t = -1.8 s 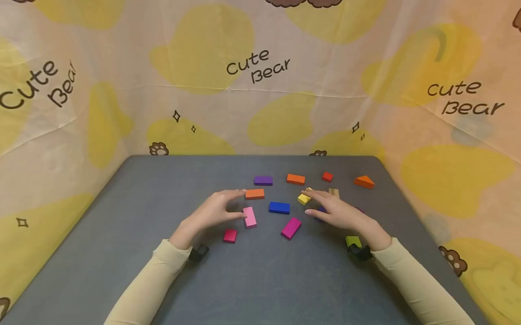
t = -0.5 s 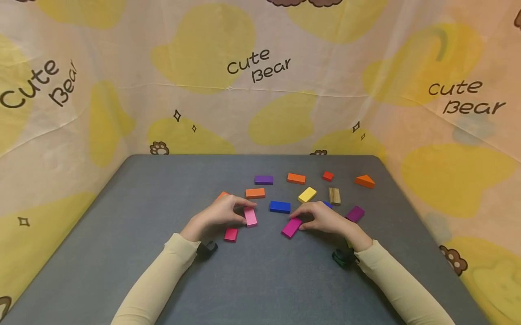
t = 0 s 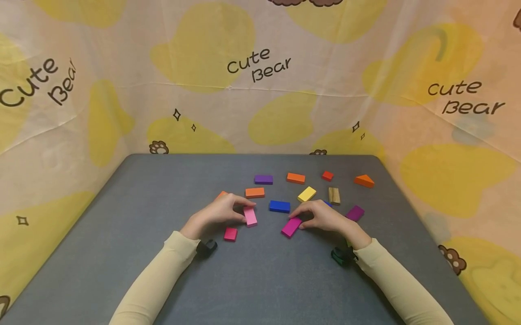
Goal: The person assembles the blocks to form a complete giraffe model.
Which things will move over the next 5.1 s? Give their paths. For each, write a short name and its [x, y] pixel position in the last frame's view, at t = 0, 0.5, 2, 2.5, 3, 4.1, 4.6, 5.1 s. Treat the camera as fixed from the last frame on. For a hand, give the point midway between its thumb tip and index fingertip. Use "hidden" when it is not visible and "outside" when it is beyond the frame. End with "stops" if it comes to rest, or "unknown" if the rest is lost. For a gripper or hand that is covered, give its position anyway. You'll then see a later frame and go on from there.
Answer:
light pink rectangular block: [251, 216] [253, 217] [262, 227] [266, 233] stops
left hand: [247, 214] [246, 217] [255, 229] [258, 234] [258, 236] [255, 242] stops

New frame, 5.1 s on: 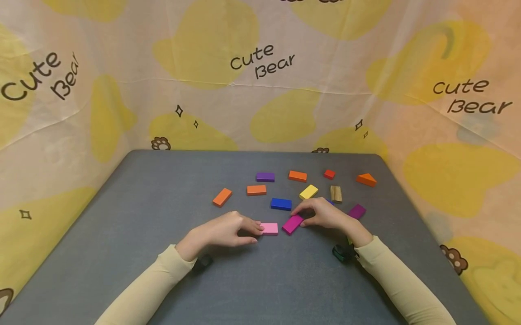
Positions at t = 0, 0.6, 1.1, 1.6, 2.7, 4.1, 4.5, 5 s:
magenta rectangular block: [292, 224] [286, 215] [274, 213] [268, 215] stops
right hand: [293, 221] [288, 216] [277, 214] [271, 216] [269, 219] [270, 219] [274, 215] [283, 205]

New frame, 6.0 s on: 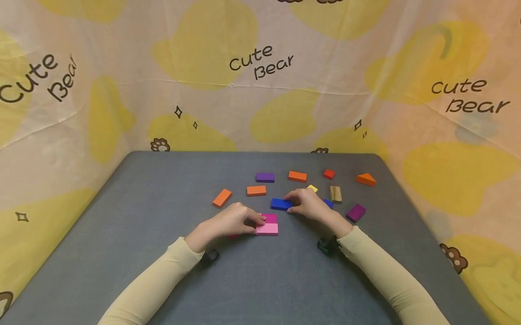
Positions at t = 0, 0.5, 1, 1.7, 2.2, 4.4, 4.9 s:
blue rectangular block: [282, 205] [292, 211] [292, 224] [289, 229] stops
right hand: [282, 206] [293, 212] [293, 224] [290, 229] [290, 230] [324, 206] [324, 210]

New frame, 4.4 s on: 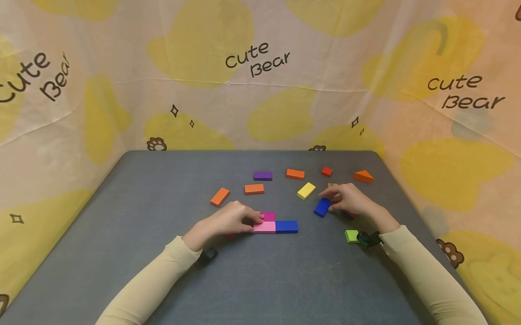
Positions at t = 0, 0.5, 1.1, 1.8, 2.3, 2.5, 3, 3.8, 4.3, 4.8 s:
blue rectangular block: [323, 207] [319, 208] [318, 209] [302, 204] [289, 212] [287, 214] stops
right hand: [322, 204] [321, 208] [319, 208] [303, 206] [290, 213] [288, 215] [286, 217] [288, 214] [333, 195] [354, 203]

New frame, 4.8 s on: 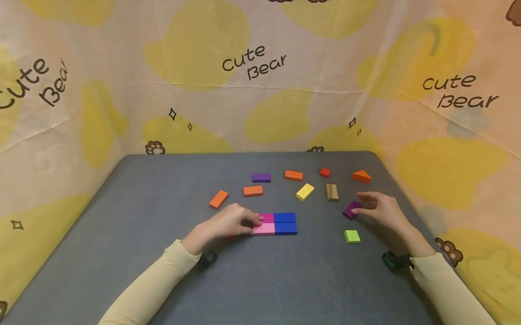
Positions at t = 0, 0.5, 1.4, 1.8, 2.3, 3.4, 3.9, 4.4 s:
plum purple rectangular block: [352, 210] [352, 210] [352, 208] [339, 206] [316, 220] [298, 243] stops
right hand: [352, 204] [352, 211] [350, 208] [338, 208] [315, 222] [296, 244] stops

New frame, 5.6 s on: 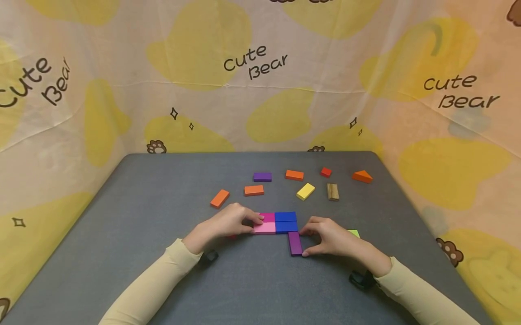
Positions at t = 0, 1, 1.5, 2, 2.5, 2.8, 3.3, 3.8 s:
left hand: [256, 228] [256, 229] [256, 228] [243, 210] [218, 196] [217, 198] [216, 198] [221, 199]
right hand: [298, 247] [286, 230] unknown

